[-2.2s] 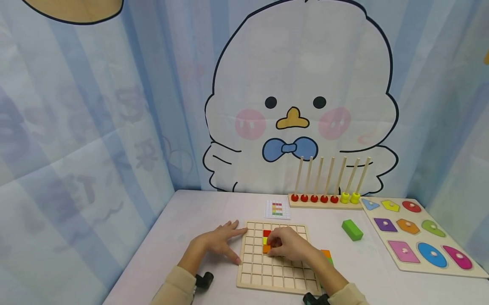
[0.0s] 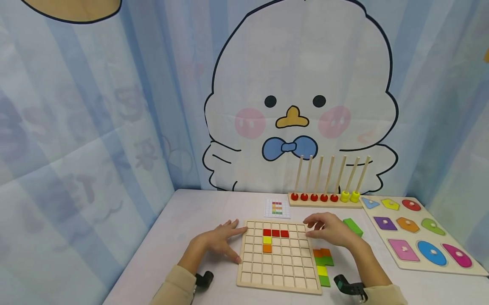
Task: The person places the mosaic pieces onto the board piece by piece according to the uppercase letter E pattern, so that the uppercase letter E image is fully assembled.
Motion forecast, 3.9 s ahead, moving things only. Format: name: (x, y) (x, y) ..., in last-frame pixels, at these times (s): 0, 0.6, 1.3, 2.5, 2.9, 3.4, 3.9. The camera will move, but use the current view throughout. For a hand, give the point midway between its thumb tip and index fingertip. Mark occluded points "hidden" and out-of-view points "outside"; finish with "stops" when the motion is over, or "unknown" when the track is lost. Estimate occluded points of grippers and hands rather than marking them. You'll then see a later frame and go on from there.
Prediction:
orange square tile: (325, 252) (326, 253) (324, 251) (320, 242) (310, 231) (297, 227) (288, 229)
right hand: (305, 228) (321, 245) (323, 249) (317, 238) (308, 228) (297, 224) (289, 227)

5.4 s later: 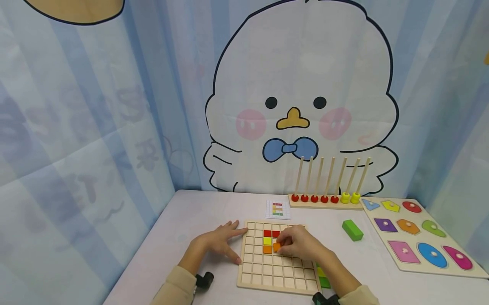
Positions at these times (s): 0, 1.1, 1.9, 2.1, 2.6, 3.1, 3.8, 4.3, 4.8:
right hand: (278, 246) (277, 250) (279, 245) (282, 238) (292, 228) (303, 227) (315, 241) (318, 251) (318, 251)

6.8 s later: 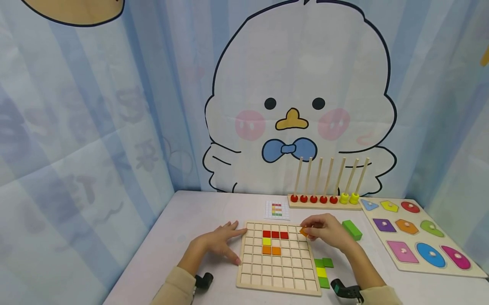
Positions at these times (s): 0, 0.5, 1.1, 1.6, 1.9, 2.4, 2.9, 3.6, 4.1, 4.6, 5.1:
orange square tile: (304, 231) (296, 231) (289, 236) (288, 244) (287, 248) (286, 251) stops
right hand: (303, 226) (297, 228) (291, 236) (289, 242) (288, 246) (287, 249) (287, 250) (306, 249) (319, 263) (320, 267) (320, 268)

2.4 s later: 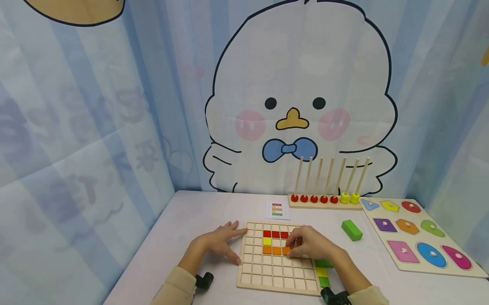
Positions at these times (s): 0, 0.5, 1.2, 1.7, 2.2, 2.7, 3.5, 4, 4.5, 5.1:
right hand: (287, 249) (287, 250) (306, 249) (320, 263) stops

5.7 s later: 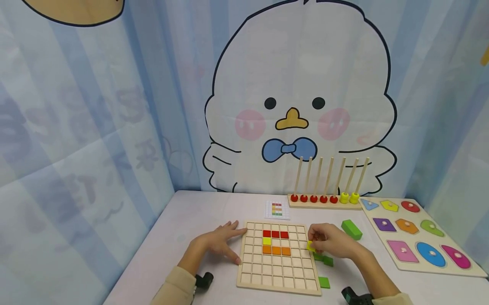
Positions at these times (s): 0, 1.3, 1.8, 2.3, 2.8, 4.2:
yellow square tile: (311, 247) (280, 235) (273, 245) (269, 255) (268, 256) (267, 259)
right hand: (309, 242) (282, 235) (275, 245) (270, 254) (270, 257) (281, 244)

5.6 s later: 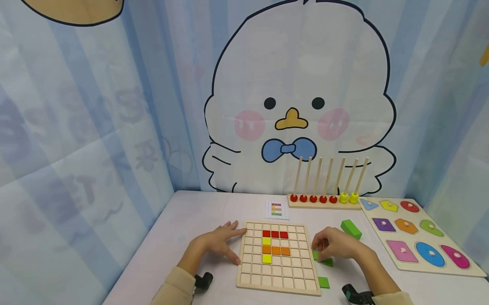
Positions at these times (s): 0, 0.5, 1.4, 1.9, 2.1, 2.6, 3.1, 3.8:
green square tile: (316, 255) (316, 256) (308, 238) (290, 239) (284, 244) (273, 255) (269, 261) (269, 264)
right hand: (316, 253) (316, 255) (306, 234) (291, 238) (286, 242) (276, 255) (272, 260) (271, 264)

